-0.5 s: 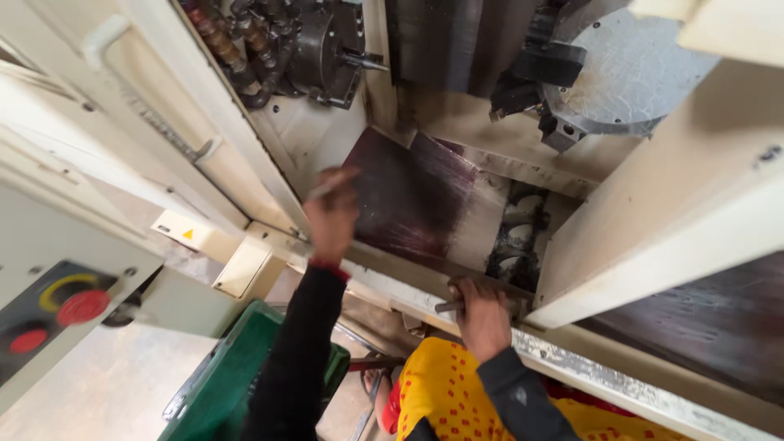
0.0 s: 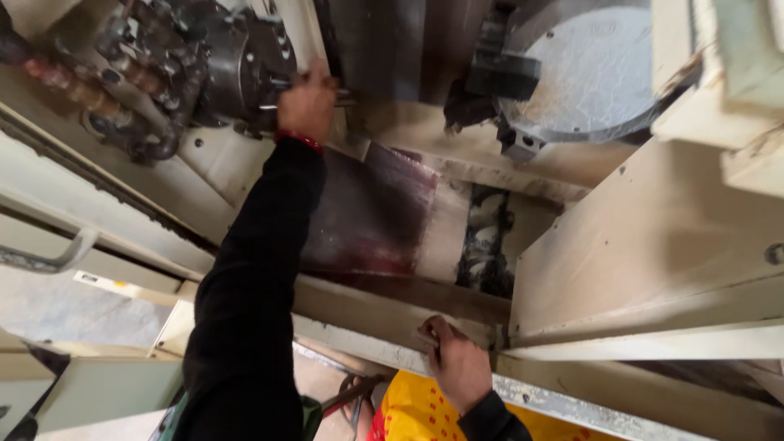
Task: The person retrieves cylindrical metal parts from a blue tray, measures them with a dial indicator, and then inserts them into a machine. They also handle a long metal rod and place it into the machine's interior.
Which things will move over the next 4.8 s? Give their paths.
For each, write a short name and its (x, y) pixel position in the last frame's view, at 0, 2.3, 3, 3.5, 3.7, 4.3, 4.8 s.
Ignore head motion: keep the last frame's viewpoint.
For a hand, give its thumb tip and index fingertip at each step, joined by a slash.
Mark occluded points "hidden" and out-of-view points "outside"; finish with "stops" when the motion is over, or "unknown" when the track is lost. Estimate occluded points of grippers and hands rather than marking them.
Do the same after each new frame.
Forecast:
machined metal pin: (328, 93) (374, 263) (359, 252) (330, 232) (401, 308) (613, 358) (652, 169)
dark metal pin: (430, 334) hidden (326, 61) (285, 53) hidden hidden hidden
dark metal pin: (292, 83) (390, 288) (368, 273) (329, 246) (386, 325) (660, 351) (631, 358)
left hand: (329, 105)/(326, 104) (384, 294)/(382, 259) (365, 279)/(363, 246) (340, 235)/(337, 219) (412, 298)/(416, 289) (608, 352)/(605, 357) (671, 164)/(658, 173)
right hand: (430, 346)/(429, 325) (345, 82)/(360, 65) (360, 56)/(356, 55) (370, 276)/(367, 256) (424, 344)/(429, 312) (650, 334)/(657, 330) (628, 351)/(632, 344)

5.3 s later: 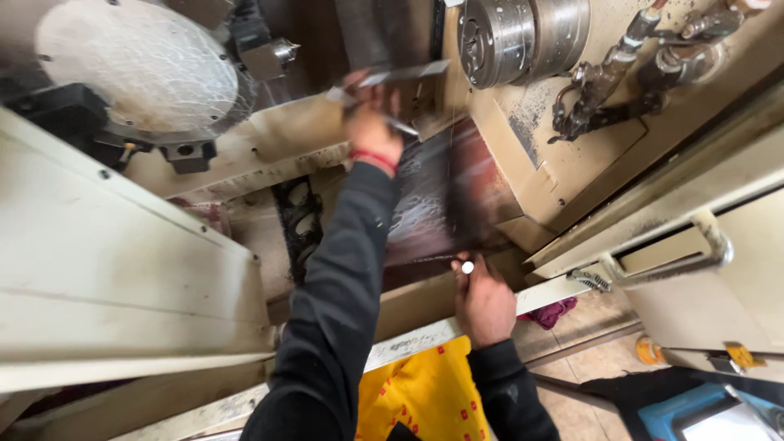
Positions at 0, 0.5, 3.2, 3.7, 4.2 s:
dark metal pin: (467, 268) (475, 235) hidden (485, 44) (485, 44)
machined metal pin: (404, 74) (371, 292) (389, 319) (390, 308) (391, 312)
left hand: (361, 74)/(378, 75) (384, 283)/(386, 271) (397, 330)/(397, 301) (394, 319)/(394, 294) (395, 329)/(392, 301)
right hand: (457, 264)/(464, 259) (470, 241)/(482, 217) unknown

